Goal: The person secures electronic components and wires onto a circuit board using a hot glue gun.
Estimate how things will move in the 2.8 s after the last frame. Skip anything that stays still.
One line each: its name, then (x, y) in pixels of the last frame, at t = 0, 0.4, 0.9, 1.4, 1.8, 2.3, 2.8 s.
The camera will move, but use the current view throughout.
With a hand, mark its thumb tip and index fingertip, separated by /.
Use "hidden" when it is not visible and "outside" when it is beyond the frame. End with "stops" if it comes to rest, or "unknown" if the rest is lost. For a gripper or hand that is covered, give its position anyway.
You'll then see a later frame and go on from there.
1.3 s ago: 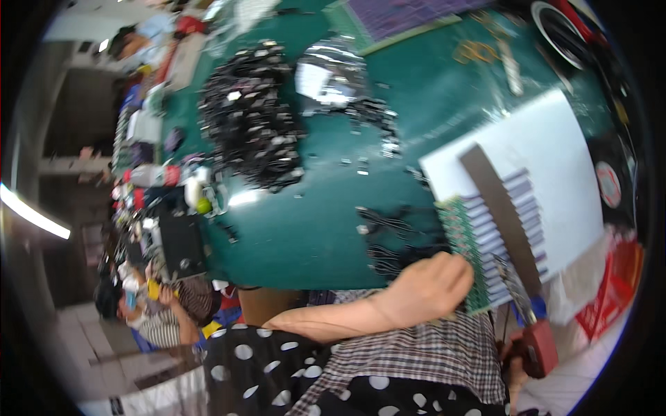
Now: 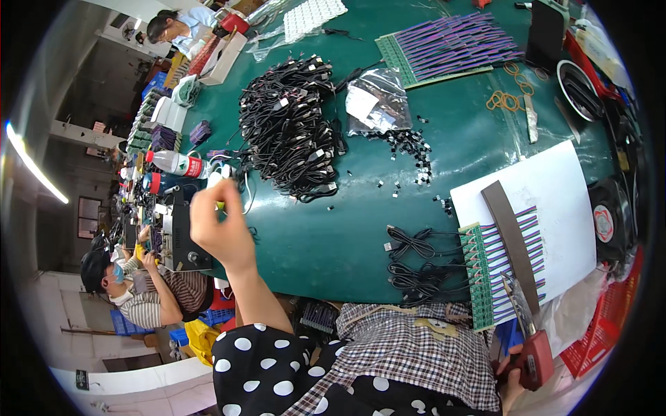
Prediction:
red glue gun with metal tip: (532, 343) (531, 347) (529, 347) (519, 358) (504, 366) stops
bundled black USB cable: (221, 211) (365, 244) (359, 244) (371, 237) (378, 238) stops
left hand: (233, 189)/(232, 187) (380, 244)/(378, 227) (378, 236)/(377, 235) (459, 293)/(462, 289) (464, 289)/(465, 287) stops
right hand: (516, 366)/(517, 347) (511, 376)/(517, 348) (509, 376)/(516, 347) (501, 380)/(507, 350) (480, 385)/(498, 355) (479, 384)/(498, 356) (477, 388)/(498, 363)

